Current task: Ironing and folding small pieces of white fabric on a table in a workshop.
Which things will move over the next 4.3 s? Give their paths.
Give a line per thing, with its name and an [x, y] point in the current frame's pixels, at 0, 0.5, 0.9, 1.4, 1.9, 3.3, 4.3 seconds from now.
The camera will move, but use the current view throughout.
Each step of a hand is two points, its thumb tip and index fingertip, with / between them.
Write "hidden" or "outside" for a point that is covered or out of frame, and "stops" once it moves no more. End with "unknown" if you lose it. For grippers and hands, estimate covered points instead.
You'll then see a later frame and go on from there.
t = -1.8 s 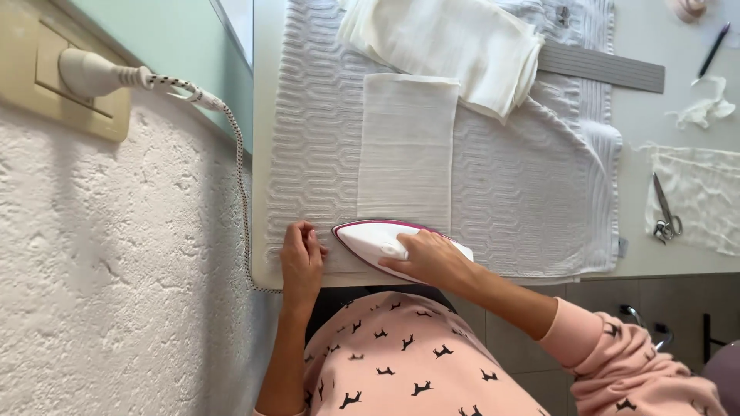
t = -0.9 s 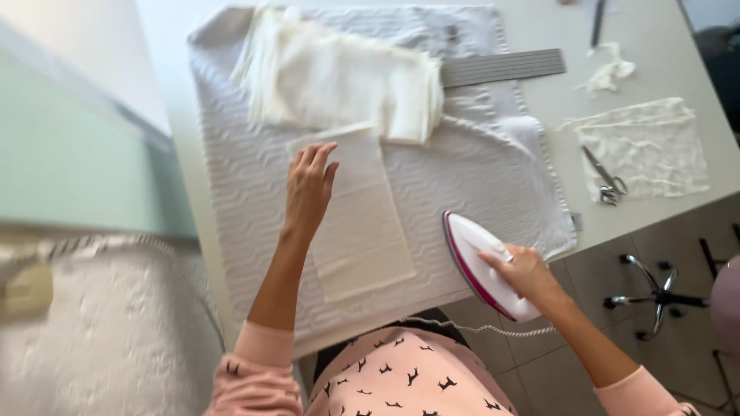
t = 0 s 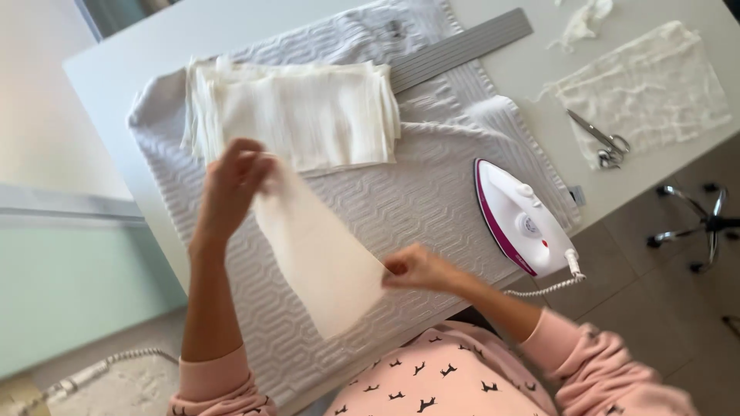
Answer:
rectangular white fabric piece: [320, 250] [291, 117] [318, 104] stops
rectangular white fabric piece: [643, 95] [643, 95] [643, 95] [649, 98] [677, 102] [661, 91] [694, 31]
metal scissors: [602, 141] [602, 141] [600, 135] [608, 129] [686, 78] outside outside
left hand: [273, 164]/[266, 153] [217, 84]/[202, 77] [512, 82]/[521, 68] [574, 102]/[570, 92] [630, 88]/[645, 79] [589, 72]/[588, 71] outside
right hand: [385, 283]/[392, 277] [394, 58]/[392, 38] [595, 138]/[602, 133] [602, 138]/[604, 132] [654, 85]/[660, 70] [694, 73]/[701, 70] outside

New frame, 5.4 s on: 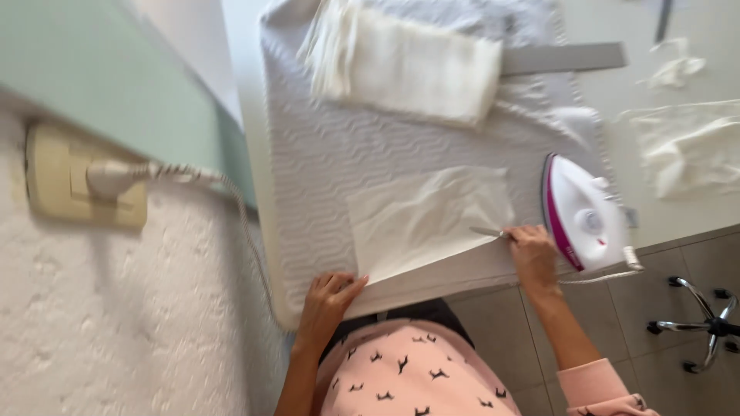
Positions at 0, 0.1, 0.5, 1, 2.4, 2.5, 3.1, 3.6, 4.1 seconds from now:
white and magenta steam iron: [584, 215] [584, 215] [584, 215] [584, 215] hidden hidden [580, 212] [611, 190] [610, 188]
rectangular white fabric piece: [430, 220] [432, 223] [422, 226] [422, 225] hidden hidden [450, 210] [423, 227] [428, 225]
metal scissors: [497, 233] [500, 236] [428, 323] [391, 328] [713, 162] [728, 155] [736, 157] stops
left hand: [357, 291]/[366, 276] [357, 295]/[364, 282] [355, 295]/[355, 289] [359, 298]/[356, 295] [677, 86]/[695, 75] [672, 72]/[703, 51] [396, 165]/[399, 146] [371, 205]/[359, 199] [378, 201]/[371, 200]
right hand: [516, 237]/[509, 226] [519, 238]/[511, 227] [453, 326]/[444, 288] [382, 343]/[390, 346] [716, 176]/[725, 153] [723, 175]/[734, 152] [602, 214]/[611, 184] [571, 173]/[573, 160] [501, 199]/[506, 193]

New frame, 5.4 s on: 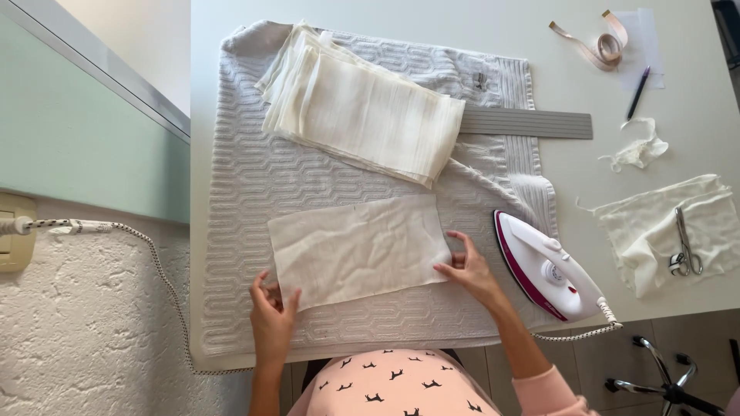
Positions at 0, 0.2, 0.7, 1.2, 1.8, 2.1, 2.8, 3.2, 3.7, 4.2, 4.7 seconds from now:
white and magenta steam iron: [546, 267] [546, 267] [546, 267] [473, 270] [369, 284] [328, 233] [333, 279] [375, 259] [405, 263] [434, 249] [371, 256]
left hand: [300, 292]/[269, 269] [301, 303]/[277, 275] [296, 293]/[273, 273] [290, 236]/[279, 237] [272, 230]/[251, 215] [225, 247]/[215, 234] [259, 244]/[255, 220] [339, 247]/[333, 216] [342, 248]/[334, 216] [341, 248]/[332, 215] [206, 258]/[194, 225]
right hand: [433, 269]/[448, 232] [447, 274]/[455, 246] [498, 272]/[508, 246] [477, 290]/[486, 278] [367, 287]/[388, 282] [314, 243]/[335, 238] [312, 274]/[340, 273] [362, 244]/[385, 255] [396, 244]/[414, 257] [434, 235]/[442, 248] [364, 250]/[377, 251]

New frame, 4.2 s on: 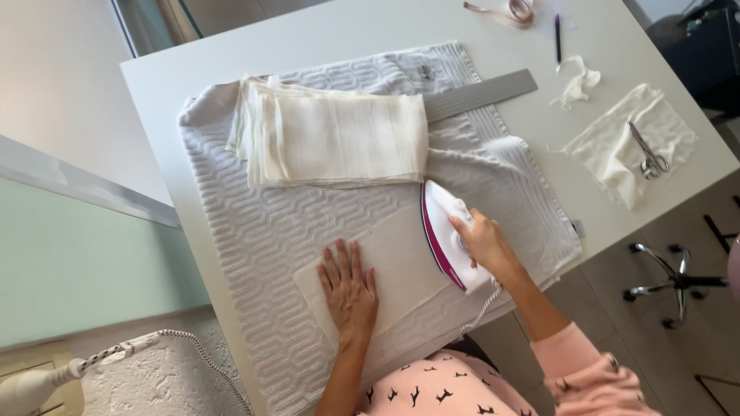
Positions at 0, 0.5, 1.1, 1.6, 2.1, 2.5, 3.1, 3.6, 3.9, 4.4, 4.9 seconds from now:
white and magenta steam iron: [453, 236] [401, 265] [402, 297] [542, 229] [548, 227] [548, 227] [548, 227] [548, 227] [548, 227] [538, 221] [523, 303]
left hand: [370, 268]/[352, 241] [262, 326]/[235, 301] [358, 296]/[332, 270] [396, 264]/[385, 239] [442, 199]/[442, 190] [454, 193]/[453, 189] [451, 191]/[454, 193] [443, 200]/[449, 198] [480, 245]/[449, 201] [478, 257]/[445, 201] [480, 256]/[445, 200]
right hand: [451, 223]/[461, 232] [396, 261]/[405, 257] [401, 296]/[412, 279] [551, 222]/[561, 211] [482, 235]/[489, 217] [454, 234]/[464, 216] [484, 266]/[489, 264] [481, 271]/[479, 269] [480, 269]/[479, 269] [553, 219]/[574, 207] [532, 296]/[539, 303]

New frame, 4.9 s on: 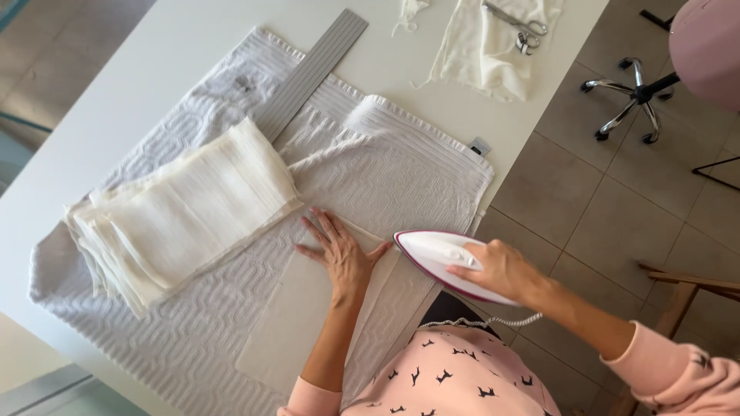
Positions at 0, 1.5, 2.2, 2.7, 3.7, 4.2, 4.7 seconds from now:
white and magenta steam iron: [458, 265] [390, 239] [383, 239] [418, 260] [396, 252] [368, 239] [434, 252]
left hand: [392, 247]/[329, 214] [323, 236]/[312, 212] [319, 243]/[301, 216] [325, 247]/[319, 214] [326, 246]/[316, 215] [314, 248]/[293, 222] [331, 241]/[302, 217]
right hand: [448, 270]/[465, 264] [366, 243]/[393, 242] [357, 243]/[385, 239] [401, 264]/[428, 260] [375, 257]/[403, 254] [350, 242]/[379, 237] [421, 250]/[446, 246]

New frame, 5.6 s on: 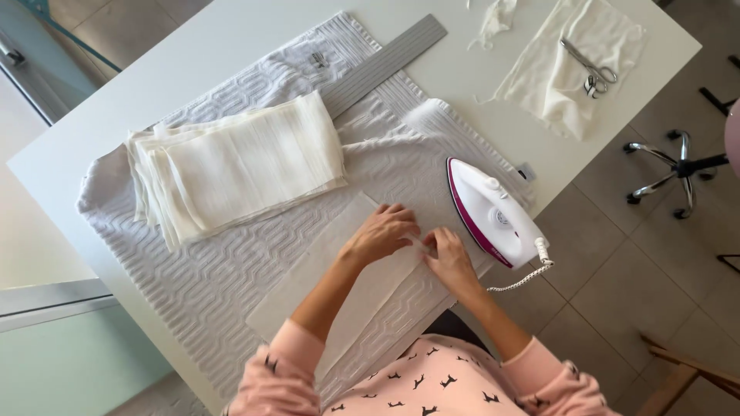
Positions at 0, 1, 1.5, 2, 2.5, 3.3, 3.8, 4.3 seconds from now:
rectangular white fabric piece: [336, 285] [336, 313] [366, 379] [297, 338] [271, 303] [289, 303] stops
left hand: [409, 245]/[413, 233] [353, 250]/[351, 239] [290, 413]/[293, 396] [194, 330]/[195, 319] [262, 336]/[254, 331] [380, 316]/[377, 314] [379, 318]/[382, 307] [375, 317]/[380, 305]
right hand: [420, 259]/[427, 246] [416, 274]/[422, 267] [427, 317]/[427, 316] [248, 243]/[241, 243] [327, 280]/[322, 281] [385, 304]/[385, 298] [386, 296]/[385, 289] [478, 219]/[493, 206]

